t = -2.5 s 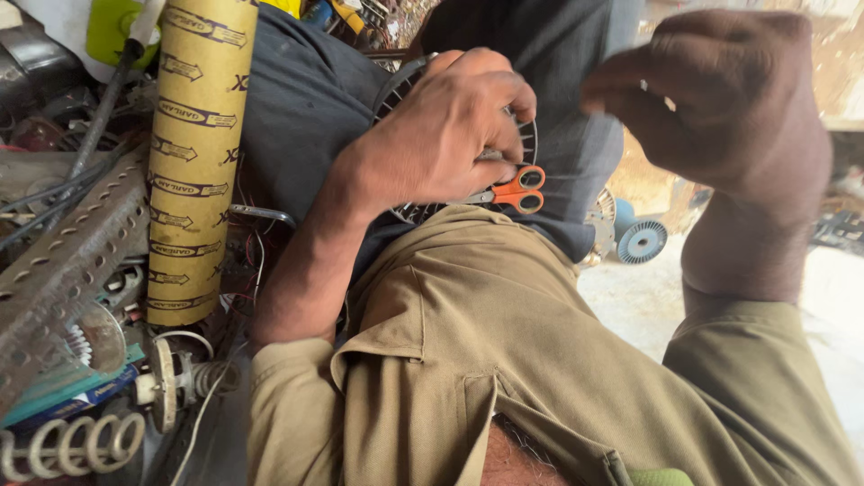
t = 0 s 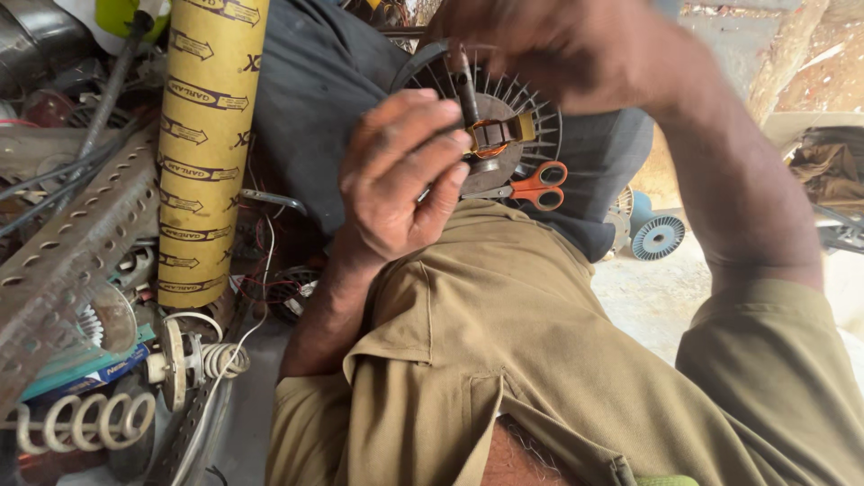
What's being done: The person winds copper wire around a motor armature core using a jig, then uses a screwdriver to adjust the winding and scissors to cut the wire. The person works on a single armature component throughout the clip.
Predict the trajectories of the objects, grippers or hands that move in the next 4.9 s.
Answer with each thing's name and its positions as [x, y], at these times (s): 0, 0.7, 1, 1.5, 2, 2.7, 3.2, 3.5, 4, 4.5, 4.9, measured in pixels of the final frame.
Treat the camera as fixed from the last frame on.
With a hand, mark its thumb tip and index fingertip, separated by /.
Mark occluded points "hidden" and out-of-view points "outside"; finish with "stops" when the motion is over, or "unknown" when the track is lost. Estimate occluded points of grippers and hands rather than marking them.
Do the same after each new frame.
motor armature core: [491, 135] [486, 147] [471, 154] [500, 129] [492, 139] [480, 141] [477, 139] [494, 134] [487, 140] [482, 147] [473, 159]
thin copper wire: hidden hidden [502, 20] [483, 54] hidden hidden hidden [504, 25] [507, 22] [509, 18] [511, 15]
left hand: [462, 165]/[457, 140] [504, 92]/[480, 87] [490, 195]/[483, 178] [501, 173]/[494, 159] [506, 85]/[469, 84] [489, 105]/[468, 95] [439, 145]/[430, 140] [506, 100]/[498, 89] [507, 90]/[484, 78] [474, 116]/[451, 114] [475, 197]/[475, 182]
right hand: [496, 68]/[489, 66] [536, 121]/[526, 115] [483, 132]/[468, 124] [533, 23]/[528, 20] [548, 21]/[540, 16] [522, 58]/[526, 61] [463, 70]/[455, 57] [537, 188]/[528, 177] [547, 111]/[525, 106] [493, 46]/[502, 43] [500, 163]/[478, 148]

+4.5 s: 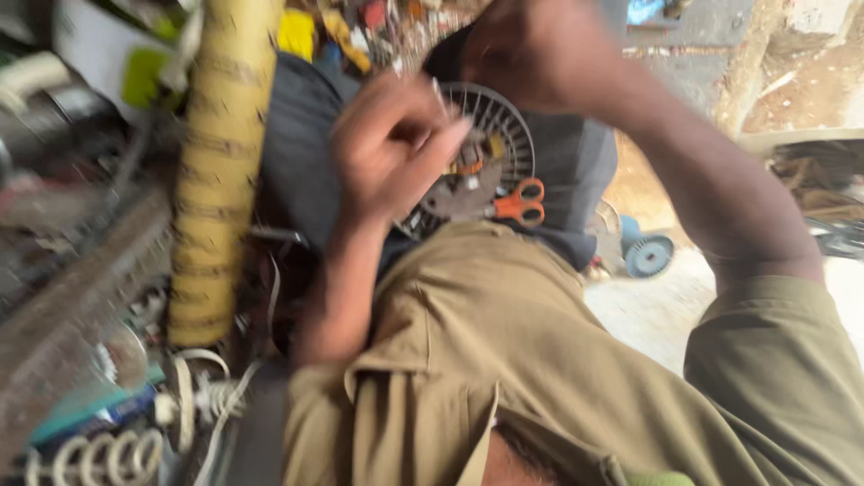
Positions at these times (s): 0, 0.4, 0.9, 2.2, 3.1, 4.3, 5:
motor armature core: [471, 157] [464, 169] [486, 146] [471, 151] [462, 144] [479, 142] [494, 140]
thin copper wire: [491, 42] [492, 39] [445, 60] [456, 65] hidden [475, 50] [494, 54]
left hand: [463, 129]/[441, 128] [467, 205]/[466, 189] [473, 154]/[468, 145] [443, 175]/[441, 156] [453, 146]/[464, 138] [468, 163]/[463, 149] [485, 163]/[480, 151]
right hand: [479, 68]/[487, 65] [490, 173]/[468, 159] [512, 226]/[519, 208] [515, 35]/[510, 57] [500, 104]/[449, 130] [503, 142]/[495, 128] [516, 233]/[498, 219]

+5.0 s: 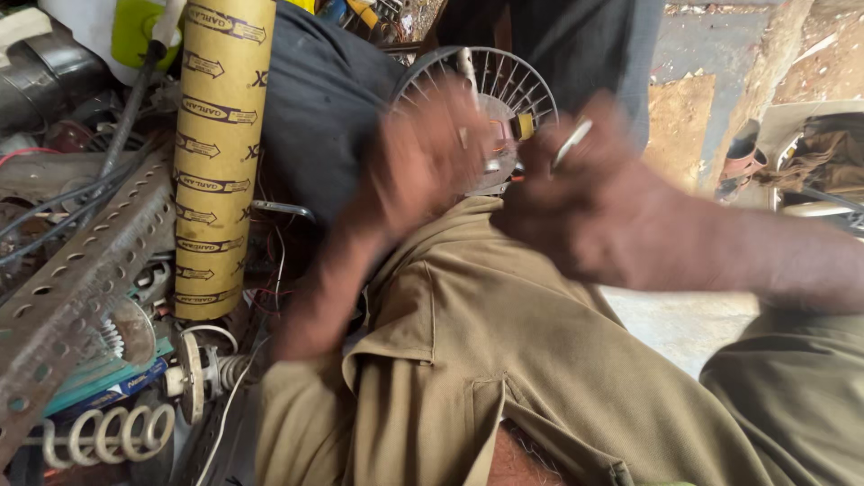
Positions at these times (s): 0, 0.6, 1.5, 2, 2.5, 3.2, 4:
motor armature core: [501, 132] [493, 135] [491, 138] [496, 128] [481, 142] [494, 135] [488, 143]
thin copper wire: [504, 32] [478, 20] hidden hidden [521, 23] hidden hidden
left hand: [490, 158]/[485, 145] [508, 101]/[498, 84] [463, 125]/[443, 128] [468, 175]/[456, 166] [492, 165]/[487, 157] [469, 134]/[460, 127] [510, 99]/[491, 81]
right hand: [522, 238]/[504, 222] [535, 212]/[552, 208] [492, 67]/[502, 56] [480, 81]/[473, 79] [513, 163]/[498, 146] [528, 42]/[526, 32] [551, 150]/[527, 141]

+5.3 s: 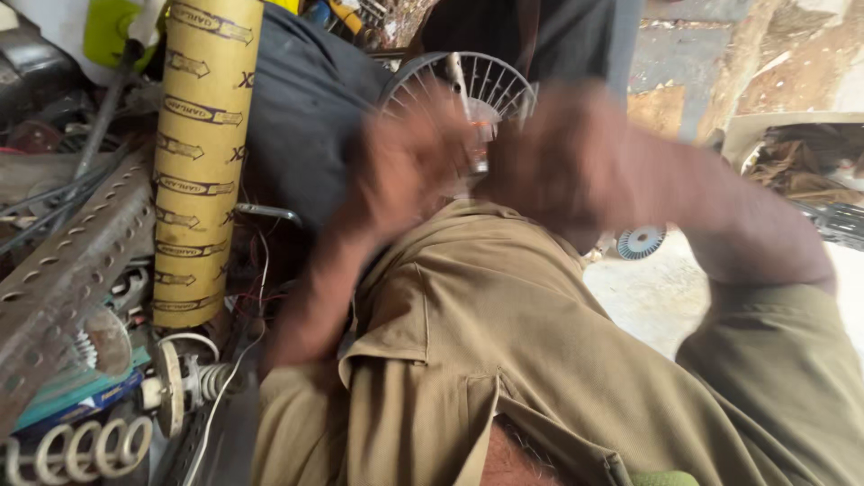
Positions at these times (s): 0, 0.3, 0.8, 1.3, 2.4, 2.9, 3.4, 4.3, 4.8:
thin copper wire: [528, 34] hidden hidden hidden outside [527, 22] [451, 23] hidden hidden
left hand: [457, 124]/[442, 123] [505, 86]/[483, 81] [453, 102]/[437, 108] [457, 162]/[452, 160] [454, 151]/[442, 147] [468, 168]/[466, 157] [480, 117]/[482, 102] [465, 147]/[464, 121] [485, 177]/[477, 171]
right hand: [510, 176]/[516, 164] [505, 74]/[512, 69] [502, 69]/[499, 55] [491, 81]/[487, 80] [491, 111]/[482, 104] [502, 174]/[493, 161] [516, 193]/[503, 185] [546, 74]/[536, 75] [553, 20]/[563, 20]

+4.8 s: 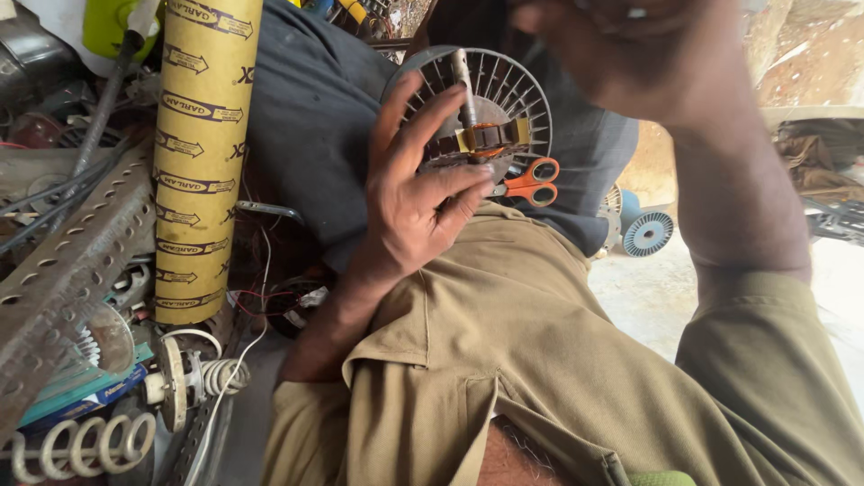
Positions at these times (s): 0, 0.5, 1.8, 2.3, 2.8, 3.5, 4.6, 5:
thin copper wire: hidden hidden hidden hidden [519, 21] outside [512, 33] [509, 27]
left hand: [486, 182]/[477, 176] [502, 101]/[466, 98] [441, 108]/[429, 106] [472, 178]/[464, 170] [487, 188]/[484, 168] [461, 177]/[448, 175] [477, 177]/[490, 156] [511, 118]/[485, 98]
right hand: [558, 22]/[568, 22] [585, 7]/[580, 7] [494, 58]/[490, 46] [486, 93]/[483, 87] [517, 180]/[488, 150] [485, 95]/[480, 96] [502, 190]/[508, 188] [537, 138]/[508, 138]

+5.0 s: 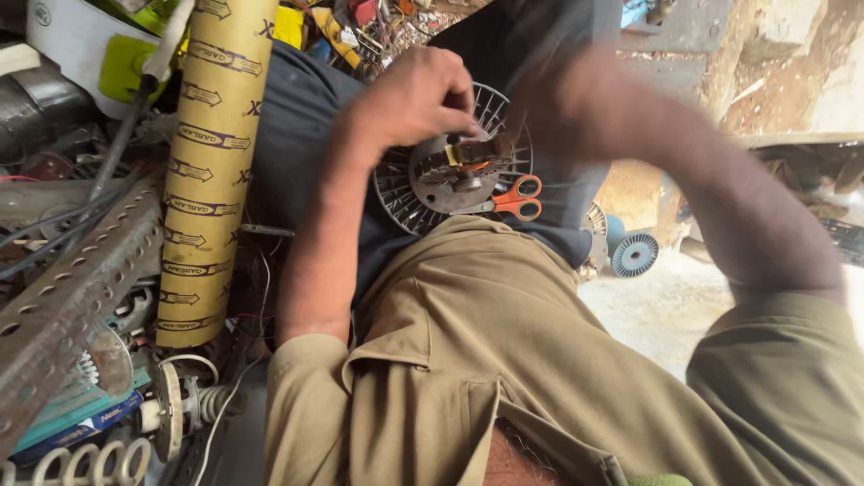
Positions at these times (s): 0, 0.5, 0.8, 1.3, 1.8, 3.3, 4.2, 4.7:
motor armature core: [471, 154] [476, 143] [488, 134] [475, 145] [472, 146] [481, 140] stops
thin copper wire: [499, 48] [496, 41] [494, 37] hidden hidden [460, 46] hidden hidden
left hand: [503, 128]/[479, 111] [492, 91]/[467, 92] [476, 167]/[468, 158] [486, 189]/[480, 172] [486, 93]/[468, 87] [451, 124]/[441, 123] [488, 95]/[459, 101] [436, 160]/[427, 160]
right hand: [528, 147]/[501, 148] [503, 47]/[507, 39] [513, 202]/[516, 189] [525, 75]/[520, 69] [523, 49]/[527, 38] [515, 208]/[501, 193] [501, 67]/[504, 64] [474, 78]/[470, 72]

